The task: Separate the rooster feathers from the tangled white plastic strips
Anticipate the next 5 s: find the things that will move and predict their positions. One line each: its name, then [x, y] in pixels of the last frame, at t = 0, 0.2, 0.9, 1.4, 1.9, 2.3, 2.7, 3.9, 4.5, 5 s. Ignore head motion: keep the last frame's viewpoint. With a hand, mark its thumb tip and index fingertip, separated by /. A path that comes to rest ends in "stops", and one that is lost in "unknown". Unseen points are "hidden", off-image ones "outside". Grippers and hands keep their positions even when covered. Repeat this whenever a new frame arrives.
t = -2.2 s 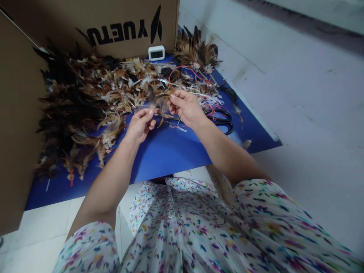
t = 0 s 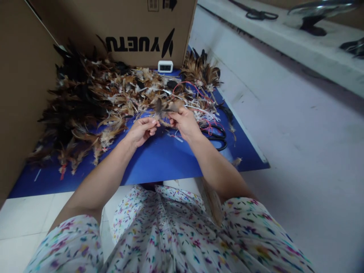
left hand: [160, 122]/[157, 125] [160, 123]/[157, 125] [155, 117]/[149, 120] [160, 121]/[154, 125] stops
right hand: [166, 112]/[170, 115] [166, 113]/[170, 116] [163, 118]/[166, 119] [160, 114]/[167, 115] [161, 118]/[166, 117] stops

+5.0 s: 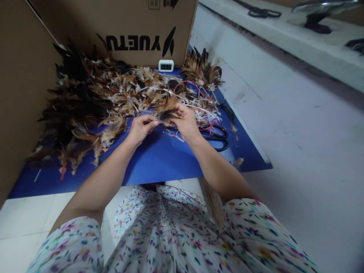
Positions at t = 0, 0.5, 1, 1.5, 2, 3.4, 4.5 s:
small bunch of brown and grey rooster feathers: [166, 114] [166, 114] [166, 113] [165, 111] [161, 108] [160, 105] [157, 105]
left hand: [162, 122]/[156, 123] [162, 122]/[156, 123] [161, 122]/[156, 123] [161, 121]/[155, 122] [159, 118]/[153, 121] [158, 117]/[151, 120] [155, 114]/[149, 119]
right hand: [164, 116]/[168, 112] [166, 109]/[172, 112] [167, 113]/[171, 110] [167, 114]/[171, 107] [166, 115]/[170, 110] [169, 114]/[172, 108] [167, 113]/[172, 118]

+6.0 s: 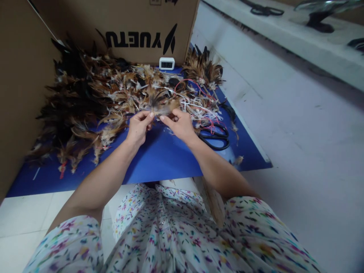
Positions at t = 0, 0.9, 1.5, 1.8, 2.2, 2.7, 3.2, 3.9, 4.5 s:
small bunch of brown and grey rooster feathers: [159, 105] [167, 111] [167, 113] [168, 113] [168, 115] [168, 113] [169, 111] [167, 116] [134, 90]
left hand: [158, 112]/[151, 117] [161, 118]/[159, 119] [161, 119]/[160, 121] [164, 120]/[161, 122] [165, 123]/[160, 128] [165, 122]/[161, 127] [166, 122]/[161, 126] [166, 124]/[160, 128] [138, 97]/[139, 103]

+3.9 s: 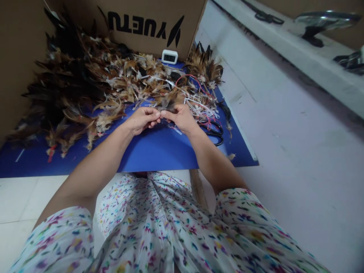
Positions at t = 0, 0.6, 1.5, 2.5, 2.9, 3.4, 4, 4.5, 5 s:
small bunch of brown and grey rooster feathers: [168, 107] [136, 76] [140, 81] [159, 93] [158, 95] [157, 96] [157, 96] [159, 98] [160, 98]
left hand: [166, 115]/[159, 119] [139, 84]/[140, 91] [141, 88]/[140, 97] [159, 103]/[153, 107] [157, 103]/[152, 107] [156, 103]/[152, 107] [152, 104]/[152, 109] [152, 106]/[153, 110] [153, 107]/[155, 111]
right hand: [159, 112]/[166, 117] [162, 113]/[161, 115] [155, 109]/[156, 112] [157, 113]/[161, 105] [156, 110]/[159, 105] [154, 110]/[156, 110] [163, 105]/[160, 105] [162, 105]/[159, 107] [161, 107]/[158, 109]

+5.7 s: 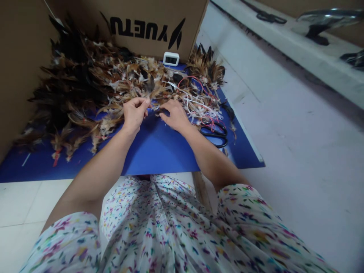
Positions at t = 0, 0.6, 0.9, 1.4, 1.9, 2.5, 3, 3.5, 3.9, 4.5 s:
small bunch of brown and grey rooster feathers: [151, 88] [152, 88] [154, 89] [157, 90] [161, 95] [162, 95] [162, 95] [160, 92] [164, 94] [165, 93]
left hand: [151, 99]/[150, 105] [150, 100]/[150, 106] [152, 101]/[150, 106] [156, 102]/[153, 108] [161, 105]/[157, 110] [162, 105]/[158, 110] [163, 107]/[159, 111] [161, 104]/[157, 108] [163, 106]/[159, 111] [166, 109]/[161, 113]
right hand: [161, 113]/[158, 110] [162, 100]/[163, 102] [164, 99]/[166, 97] [165, 96]/[169, 100] [160, 102]/[163, 104] [158, 103]/[161, 105] [158, 105]/[161, 106] [158, 105]/[163, 105] [158, 102]/[165, 111] [160, 104]/[165, 111]

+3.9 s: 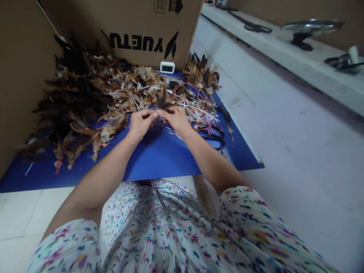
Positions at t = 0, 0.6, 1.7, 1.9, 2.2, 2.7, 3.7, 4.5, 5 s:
small bunch of brown and grey rooster feathers: [162, 102] [162, 101] [147, 93] [148, 94] [148, 94] [158, 102] [147, 96] [149, 96] [153, 97]
left hand: [161, 112]/[157, 117] [163, 115]/[159, 119] [152, 105]/[148, 109] [153, 105]/[149, 110] [152, 105]/[149, 110] [162, 113]/[157, 116] [152, 107]/[149, 111] [154, 108]/[151, 112] [156, 111]/[152, 114]
right hand: [156, 109]/[163, 117] [157, 111]/[163, 117] [166, 118]/[166, 119] [167, 120]/[166, 122] [164, 114]/[165, 117] [157, 116]/[162, 116] [162, 115]/[163, 113] [157, 108]/[161, 117] [161, 106]/[166, 112]

